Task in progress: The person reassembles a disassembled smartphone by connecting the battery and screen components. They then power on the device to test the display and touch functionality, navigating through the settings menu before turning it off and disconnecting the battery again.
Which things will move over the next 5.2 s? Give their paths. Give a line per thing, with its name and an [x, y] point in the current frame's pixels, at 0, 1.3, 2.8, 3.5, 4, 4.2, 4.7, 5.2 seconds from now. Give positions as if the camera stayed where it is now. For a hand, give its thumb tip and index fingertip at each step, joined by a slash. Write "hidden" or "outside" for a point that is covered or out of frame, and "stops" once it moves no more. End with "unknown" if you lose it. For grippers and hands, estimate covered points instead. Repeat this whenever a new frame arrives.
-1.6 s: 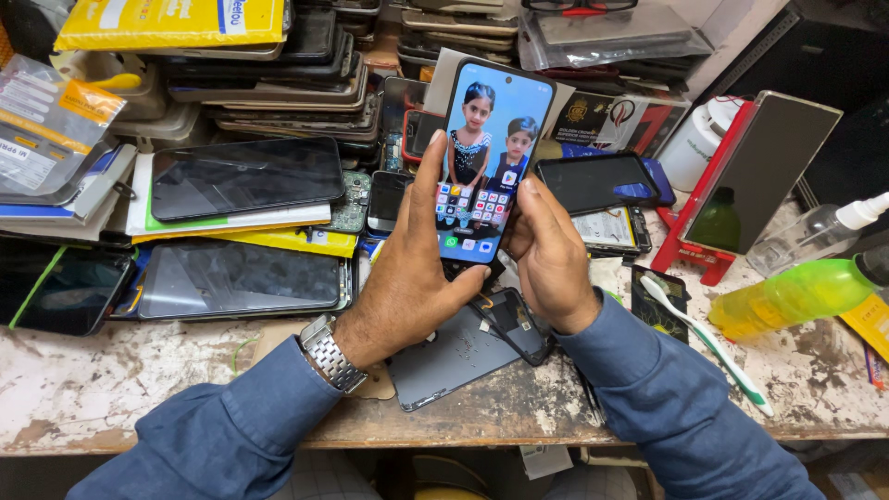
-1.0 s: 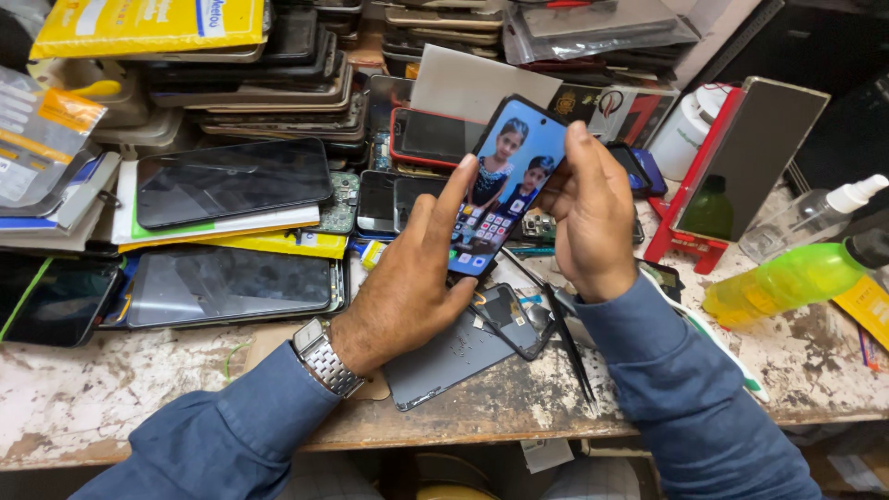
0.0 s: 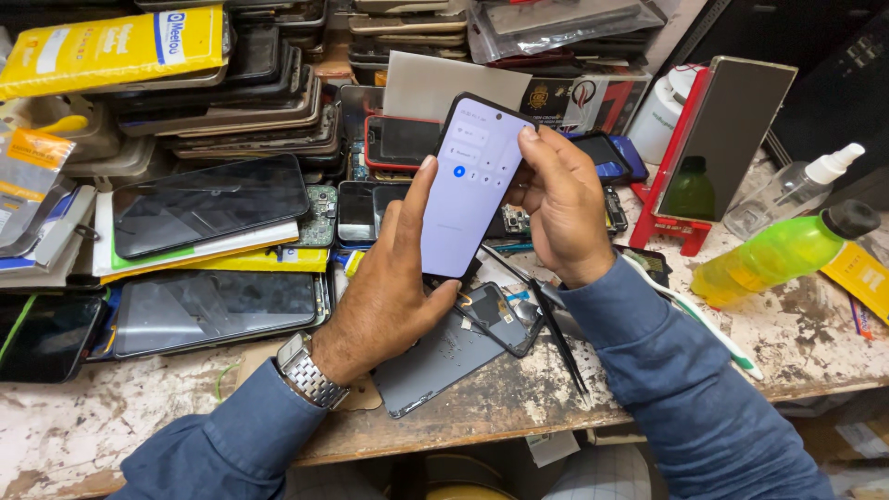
black smartphone with lit screen: [465, 187] [437, 165] stops
left hand: [452, 283]/[421, 157] [446, 273]/[377, 141] stops
right hand: [537, 133]/[497, 138] [488, 171]/[450, 179] [447, 209]/[429, 190] [440, 226]/[428, 192] [436, 233]/[428, 190] [436, 241]/[428, 188] [447, 214]/[429, 186] [440, 225]/[430, 189]

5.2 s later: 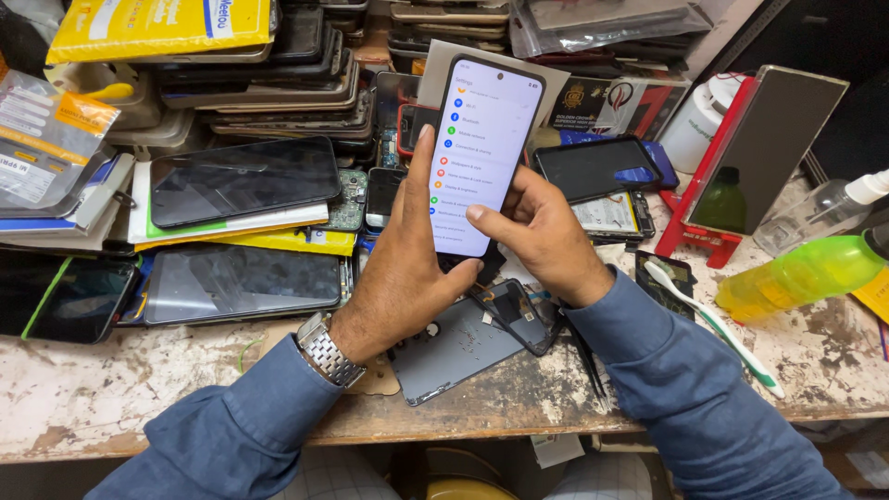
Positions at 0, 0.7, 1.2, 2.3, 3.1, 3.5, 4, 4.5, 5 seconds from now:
right hand: [473, 214]/[465, 178] [470, 229]/[462, 178] [469, 230]/[461, 178] [486, 196]/[469, 179] [507, 181]/[475, 185] [495, 189]/[471, 180] [510, 186]/[471, 174] [508, 184]/[470, 173] [480, 205]/[466, 171]

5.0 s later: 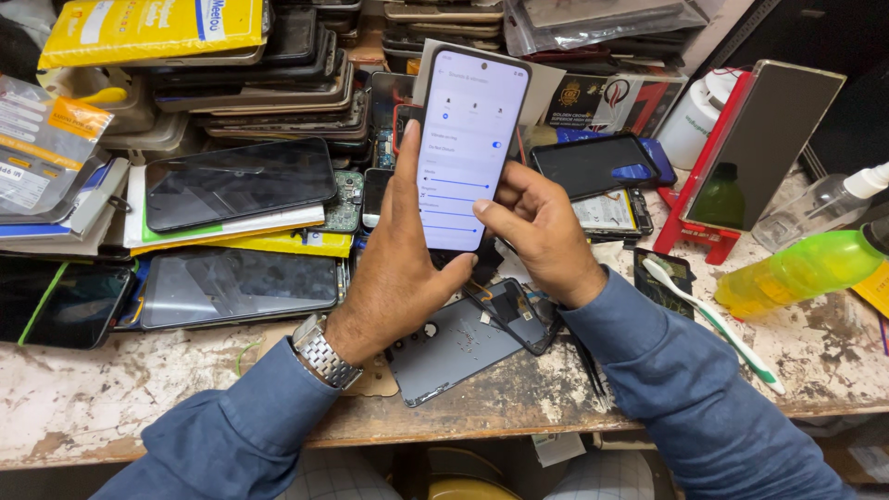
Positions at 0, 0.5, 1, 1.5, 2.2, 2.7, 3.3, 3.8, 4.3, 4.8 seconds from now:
black smartphone with lit screen: [465, 150] [482, 158] [457, 145] [495, 163] [460, 143] [463, 148] stops
left hand: [467, 254]/[404, 126] [477, 261]/[422, 131] [462, 251]/[394, 121] [478, 262]/[432, 137] [466, 248]/[397, 117] [469, 253]/[402, 121] [466, 257]/[405, 124] stops
right hand: [478, 206]/[464, 171] [473, 206]/[470, 166] [495, 196]/[467, 164] [478, 198]/[474, 168] [506, 187]/[472, 162] [468, 247]/[459, 167] [466, 250]/[460, 164] [468, 248]/[462, 164] [469, 231]/[461, 172] [481, 206]/[463, 173]

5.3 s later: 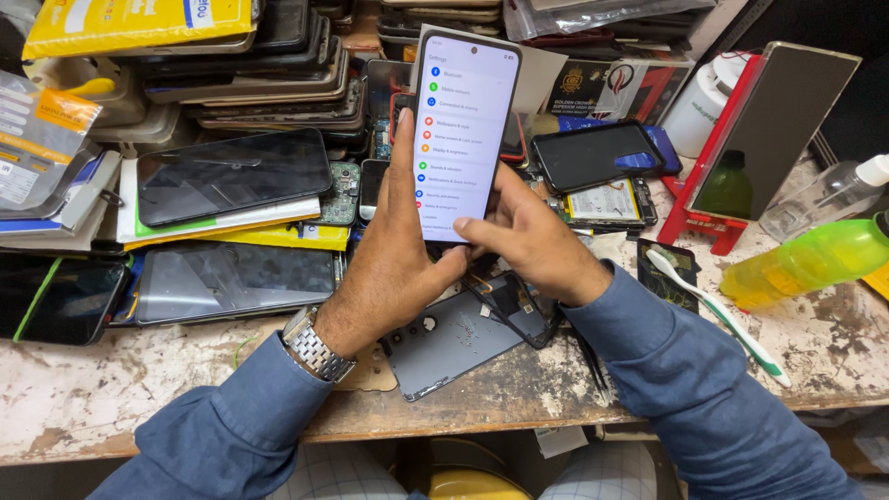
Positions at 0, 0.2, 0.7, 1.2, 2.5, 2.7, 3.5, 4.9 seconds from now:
right hand: [463, 218]/[452, 168] [462, 221]/[452, 170] [460, 217]/[450, 169] [464, 216]/[452, 170] [465, 212]/[450, 169] [474, 196]/[452, 169] [460, 224]/[451, 173] [461, 240]/[454, 156]

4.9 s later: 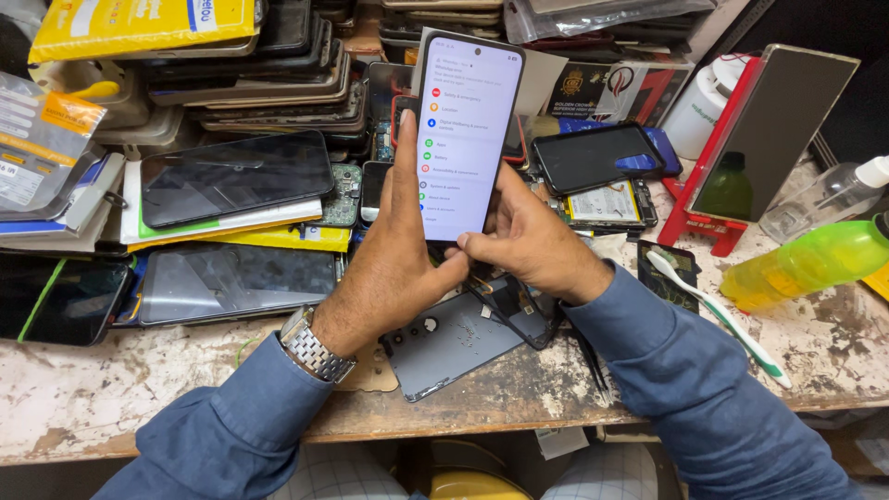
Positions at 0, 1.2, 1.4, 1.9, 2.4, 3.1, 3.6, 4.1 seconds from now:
black smartphone with lit screen: [460, 139] [453, 140] [448, 142] [448, 140] [457, 145] [468, 154] [494, 173] [489, 173]
left hand: [464, 253]/[396, 114] [485, 243]/[393, 111] [475, 239]/[389, 105] [470, 235]/[389, 106] [473, 244]/[396, 113] [477, 257]/[407, 124] [482, 270]/[441, 138] [481, 271]/[440, 138]
right hand: [462, 241]/[455, 158] [455, 259]/[451, 151] [464, 273]/[446, 154] [473, 240]/[446, 179] [499, 175]/[463, 167] [469, 206]/[464, 155] [522, 154]/[504, 131] [500, 172]/[499, 134]

